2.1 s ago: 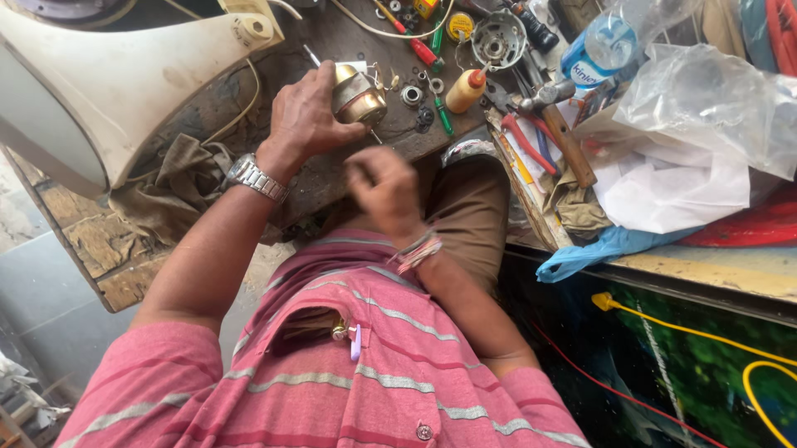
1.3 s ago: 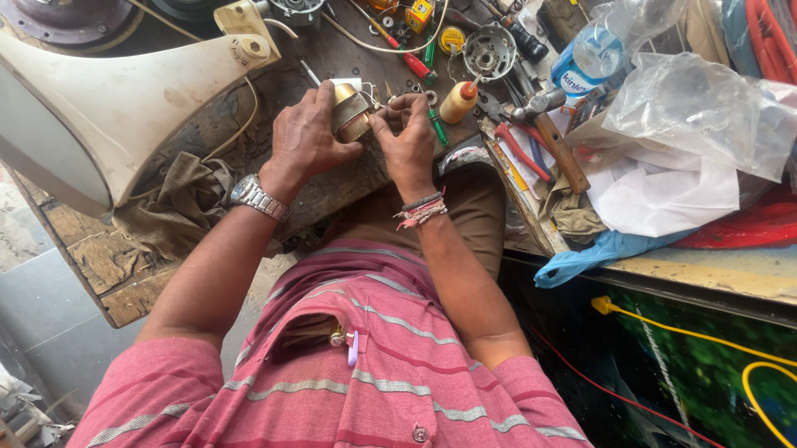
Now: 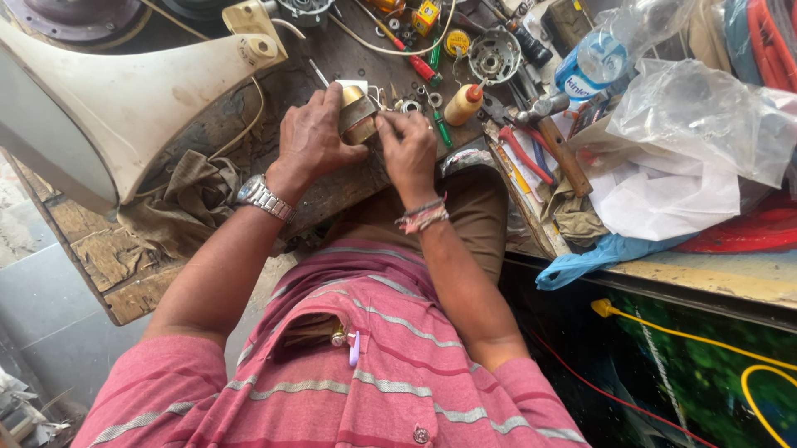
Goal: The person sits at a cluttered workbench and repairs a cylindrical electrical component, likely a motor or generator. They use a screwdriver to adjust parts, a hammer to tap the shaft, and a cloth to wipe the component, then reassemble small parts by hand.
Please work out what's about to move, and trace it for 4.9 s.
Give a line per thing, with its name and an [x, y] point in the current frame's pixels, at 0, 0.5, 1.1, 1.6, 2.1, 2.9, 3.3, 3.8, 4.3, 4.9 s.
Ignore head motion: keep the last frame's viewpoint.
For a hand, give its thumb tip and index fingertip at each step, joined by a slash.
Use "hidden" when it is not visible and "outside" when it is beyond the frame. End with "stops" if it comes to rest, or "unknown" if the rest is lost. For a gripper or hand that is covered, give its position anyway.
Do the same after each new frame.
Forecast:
small green screwdriver: [441, 127] [441, 127] [441, 127] [441, 127] [441, 127] [441, 127] [441, 127] [441, 127] [441, 127] [442, 145]
left hand: [364, 155]/[336, 90] [359, 151]/[342, 82] [362, 150]/[354, 88] [371, 125]/[355, 99] [372, 124]/[352, 100] [373, 124]/[365, 98] [372, 127]/[361, 97] [364, 129]/[358, 100] [363, 123]/[346, 97] [359, 121]/[343, 96]
right hand: [376, 117]/[380, 111] [313, 200]/[308, 190] [314, 198]/[312, 193] [405, 119]/[405, 112] [368, 103]/[364, 95] [379, 93]/[383, 73] [474, 137]/[479, 132] [507, 146]/[515, 134] [400, 164]/[406, 151] [440, 165]/[449, 154]

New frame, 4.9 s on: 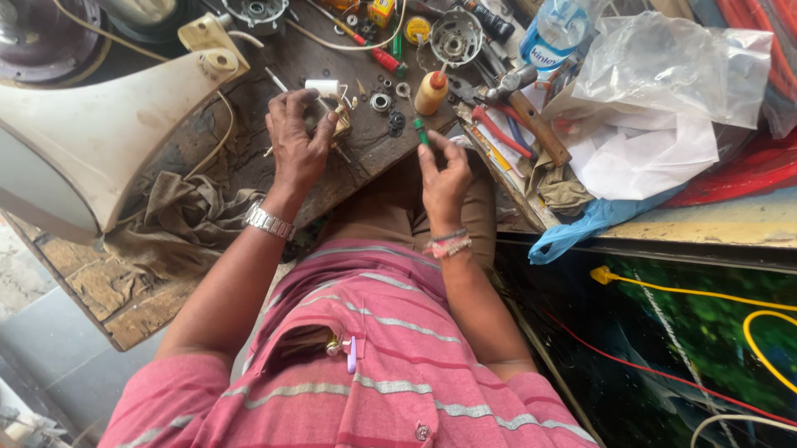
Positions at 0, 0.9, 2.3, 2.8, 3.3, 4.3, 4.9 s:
small green screwdriver: [420, 128] [362, 152] [357, 122] [368, 132] [358, 122] [352, 119] [352, 119]
left hand: [334, 116]/[314, 94] [326, 119]/[311, 96] [343, 137]/[309, 86] stops
right hand: [421, 149]/[428, 136] [369, 167]/[371, 154] [356, 126]/[368, 123] [354, 126]/[373, 114] [359, 117]/[367, 124] [356, 118]/[363, 120] [353, 122]/[366, 121]

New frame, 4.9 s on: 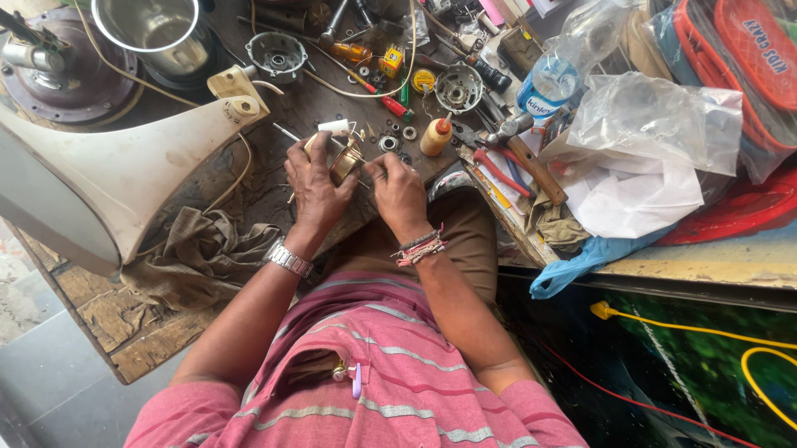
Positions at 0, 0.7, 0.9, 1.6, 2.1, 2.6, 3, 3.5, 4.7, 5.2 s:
small green screwdriver: [366, 163] hidden hidden hidden [428, 182] [414, 169] stops
left hand: [354, 177]/[326, 132] [358, 182]/[332, 135] [355, 182]/[333, 135] [353, 183]/[335, 136] [356, 187]/[336, 138] [300, 175]/[272, 133] [296, 225]/[281, 207] [302, 229]/[292, 228] [318, 212]/[295, 179] [297, 194]/[287, 188]
right hand: [367, 165]/[378, 165] [369, 179]/[369, 165] [367, 179]/[362, 165] [367, 170]/[365, 163] [416, 186]/[428, 168] [412, 178]/[422, 178] [367, 220]/[369, 214] [346, 245]/[347, 234] [362, 236]/[363, 235] [364, 234]/[364, 233]

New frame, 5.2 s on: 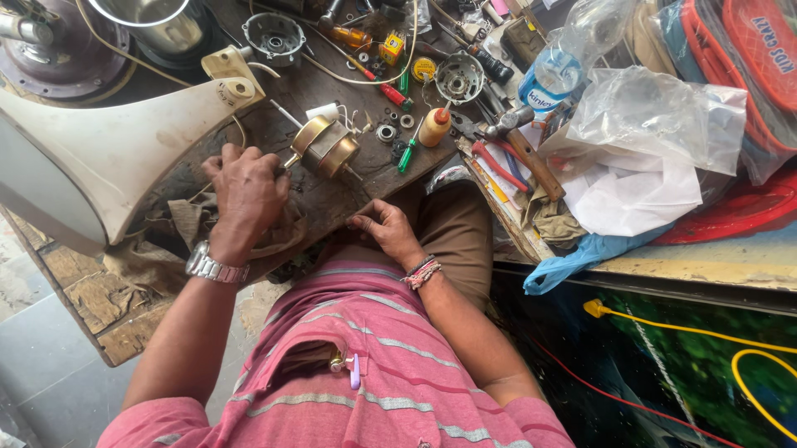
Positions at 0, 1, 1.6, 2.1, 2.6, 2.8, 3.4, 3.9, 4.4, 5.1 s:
brass-coloured cylindrical motor: [324, 146] [330, 127] [332, 128] [330, 124] [321, 128] [322, 130] [323, 132] [322, 133] [324, 130] [324, 126]
brown cloth rag: [197, 230] [201, 225] [200, 228] [198, 227] [194, 229] [163, 236] [184, 235] stops
left hand: [287, 175]/[278, 168] [307, 153]/[300, 123] [313, 151]/[309, 127] [312, 151]/[308, 125] [279, 204]/[269, 157] [227, 170]/[220, 175] [303, 63]/[302, 60] [259, 200]/[257, 194] [286, 200]/[293, 190] [298, 141]/[295, 138]
right hand: [355, 220]/[356, 219] [349, 164]/[353, 154] [335, 160]/[340, 157] [324, 164]/[338, 152] [321, 170]/[324, 121] [329, 166]/[327, 127] [330, 165]/[330, 129] [327, 167]/[330, 129] [327, 163]/[330, 127] [328, 160]/[329, 123]

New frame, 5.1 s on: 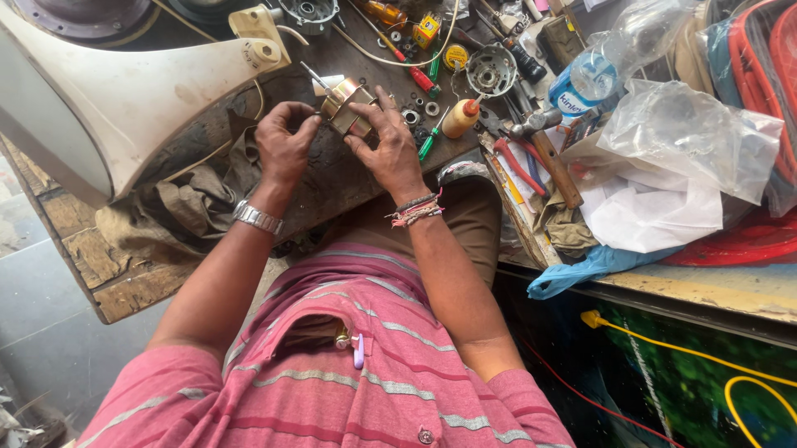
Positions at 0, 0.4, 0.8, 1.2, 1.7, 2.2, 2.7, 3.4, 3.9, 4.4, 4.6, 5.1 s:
long orange-handled screwdriver: [382, 12] [382, 12] [382, 12] [382, 12] [382, 12] [382, 12] [382, 12] [375, 15] [369, 16] [424, 168] [419, 214] [414, 211]
left hand: [317, 120]/[314, 117] [322, 126]/[322, 119] [323, 121]/[323, 115] [324, 125]/[323, 117] [347, 142]/[324, 120] [337, 140]/[316, 121] stops
right hand: [345, 143]/[352, 105] [345, 142]/[352, 103] [345, 142]/[352, 103] [345, 142]/[352, 103] [347, 144]/[352, 104] [383, 97]/[383, 78] [378, 37]/[381, 6] [374, 36]/[382, 14] [375, 37]/[378, 13] [425, 192]/[433, 171] [425, 236]/[437, 219] [421, 233]/[432, 215]

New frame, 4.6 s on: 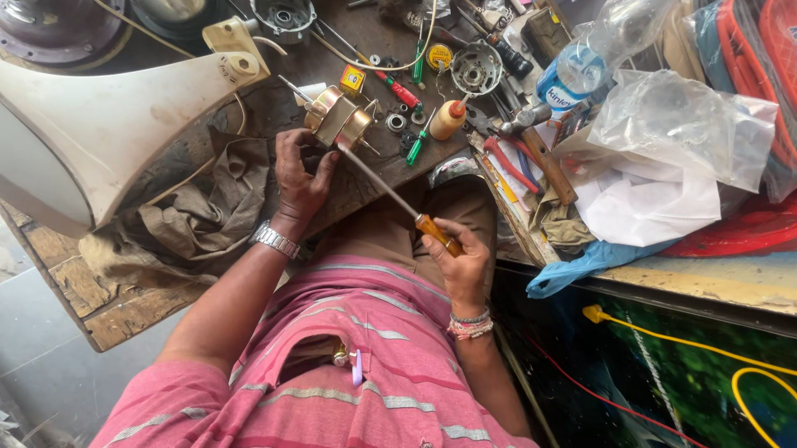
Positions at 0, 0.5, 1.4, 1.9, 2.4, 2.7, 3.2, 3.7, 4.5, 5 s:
left hand: [335, 153]/[312, 134] [332, 152]/[311, 133] [332, 151]/[312, 131] [332, 150]/[311, 131] [332, 149]/[312, 129] [332, 149]/[312, 128] [330, 161]/[311, 139] [327, 136]/[326, 135] [313, 120]/[310, 131] [313, 122]/[314, 130]
right hand: [425, 238]/[436, 220] [421, 236]/[431, 217] [424, 233]/[433, 212] [424, 231]/[433, 211] [423, 230]/[433, 211] [425, 229]/[435, 209] [428, 223]/[425, 222] [435, 223]/[437, 215] [427, 221]/[445, 211] [432, 213]/[445, 208]

